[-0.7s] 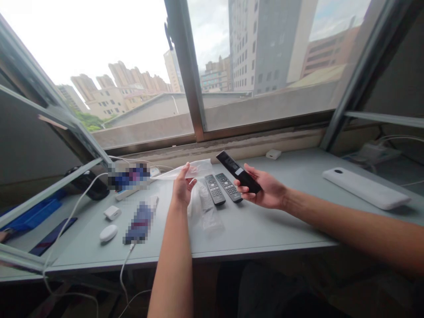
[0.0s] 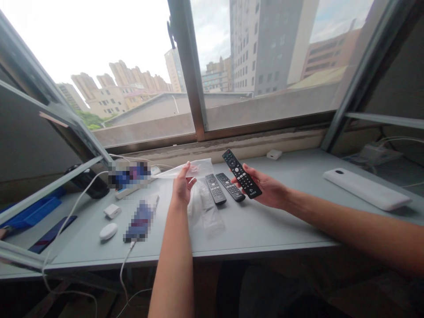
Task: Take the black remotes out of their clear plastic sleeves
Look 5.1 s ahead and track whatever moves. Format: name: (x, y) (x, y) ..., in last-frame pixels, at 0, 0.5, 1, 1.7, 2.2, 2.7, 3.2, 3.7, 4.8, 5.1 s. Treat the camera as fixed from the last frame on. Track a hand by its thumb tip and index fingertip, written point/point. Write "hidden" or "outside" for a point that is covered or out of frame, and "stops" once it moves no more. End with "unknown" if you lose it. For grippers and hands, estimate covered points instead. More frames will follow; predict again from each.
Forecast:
black remote control: (242, 174) (243, 179) (233, 183) (239, 190) (240, 194) (220, 175) (215, 174) (211, 172) (214, 179) (213, 179)
clear plastic sleeve: (187, 170) (188, 170) (187, 171) (191, 171) (199, 172) (185, 166) (198, 168) (201, 169) (210, 177) (211, 178)
left hand: (191, 162)/(192, 165) (191, 162)/(193, 166) (191, 162)/(192, 166) (201, 166)/(200, 167) (219, 184)/(219, 174) (209, 170)/(207, 160) (211, 172)/(212, 162) (212, 173)/(214, 166) (214, 180)/(218, 174) (203, 162)/(212, 168)
right hand: (242, 166)/(235, 173) (235, 189)/(234, 172) (234, 197)/(229, 176) (235, 181)/(229, 185) (233, 185)/(227, 190) (236, 179)/(233, 183) (236, 180)/(231, 183) (236, 181)/(227, 184) (236, 195)/(232, 195) (234, 198)/(237, 201)

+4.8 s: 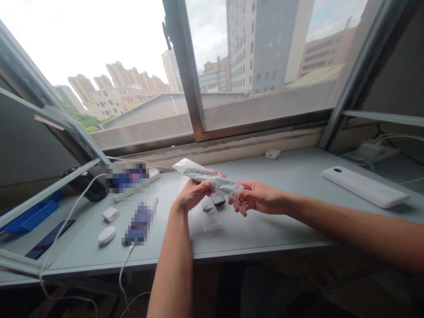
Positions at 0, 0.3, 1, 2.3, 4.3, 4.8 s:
black remote control: (212, 180) (211, 180) (212, 182) (213, 183) (179, 177) (178, 174)
clear plastic sleeve: (208, 178) (209, 179) (212, 182) (215, 184) (177, 174) (177, 173)
left hand: (212, 181)/(216, 174) (201, 164)/(210, 169) (210, 172)/(216, 172) (218, 182)/(223, 182) (183, 172)/(179, 172) (186, 176)/(177, 172)
right hand: (234, 196)/(230, 196) (232, 199)/(236, 201) (229, 196)/(234, 202) (229, 202)/(233, 206) unknown

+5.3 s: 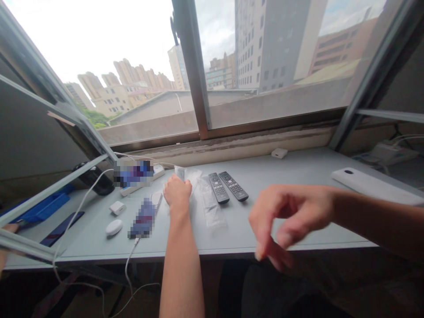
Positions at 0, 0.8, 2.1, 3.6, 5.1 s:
black remote control: (181, 178) (200, 191) (217, 203) (223, 187) (223, 187)
clear plastic sleeve: (180, 176) (200, 192) (219, 206) (225, 193) (225, 193)
black remote control: (233, 185) (233, 185) (235, 177) (241, 179) (242, 179)
clear plastic sleeve: hidden hidden (176, 200) (181, 196) (179, 157)
black remote control: (219, 188) (219, 188) (228, 182) (233, 182) (234, 184)
left hand: (187, 181)/(181, 179) (203, 175)/(191, 163) (212, 183)/(210, 182) (202, 176)/(199, 177) (179, 162)/(185, 160)

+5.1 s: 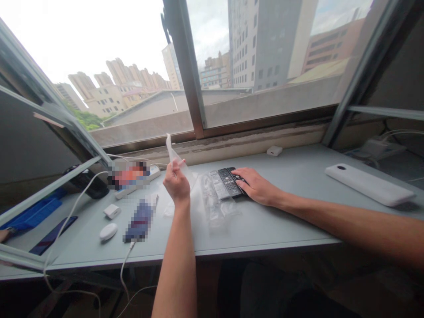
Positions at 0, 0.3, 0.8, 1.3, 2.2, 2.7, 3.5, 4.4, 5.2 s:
black remote control: (238, 178) (238, 177) (244, 179) (243, 171) (243, 173) (246, 170) (247, 169) (244, 173) (242, 170)
clear plastic sleeve: (174, 157) (165, 173) (174, 171) (182, 173) (185, 173) stops
left hand: (174, 162)/(180, 160) (157, 173)/(163, 167) (181, 167)/(178, 163) (185, 168)/(185, 165) (187, 169)/(187, 165) stops
right hand: (238, 181)/(230, 175) (240, 181)/(230, 174) (241, 181)/(234, 175) (239, 177)/(239, 173) (240, 170)/(242, 171) (243, 165)/(241, 169) (248, 160)/(239, 169) (242, 166)/(237, 170) (244, 164)/(240, 172)

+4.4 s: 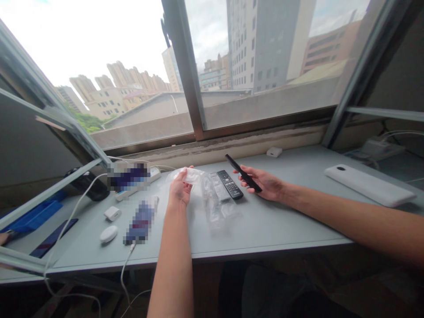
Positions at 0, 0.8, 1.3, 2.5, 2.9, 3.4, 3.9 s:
right hand: (241, 167)/(237, 172) (243, 165)/(240, 173) (240, 170)/(239, 172) (242, 167)/(235, 166) (240, 173)/(234, 169) (237, 183)/(237, 169) (236, 189)/(230, 170)

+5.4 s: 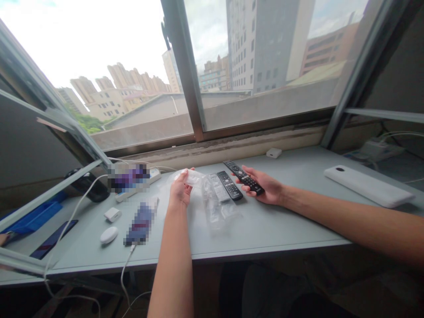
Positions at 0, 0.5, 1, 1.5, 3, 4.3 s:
black remote control: (243, 178) (245, 178) (244, 174) (243, 173) (243, 173) (235, 194)
clear plastic sleeve: (188, 178) (188, 177) (188, 177) (188, 178) (189, 177) (201, 173)
left hand: (188, 171)/(189, 169) (188, 171)/(189, 169) (188, 171)/(190, 169) (189, 171)/(190, 169) (189, 170)/(189, 169) (209, 172)/(207, 165)
right hand: (241, 169)/(237, 174) (241, 168)/(238, 174) (243, 167)/(237, 171) (243, 167)/(237, 169) (240, 181)/(236, 167) (233, 190)/(229, 188)

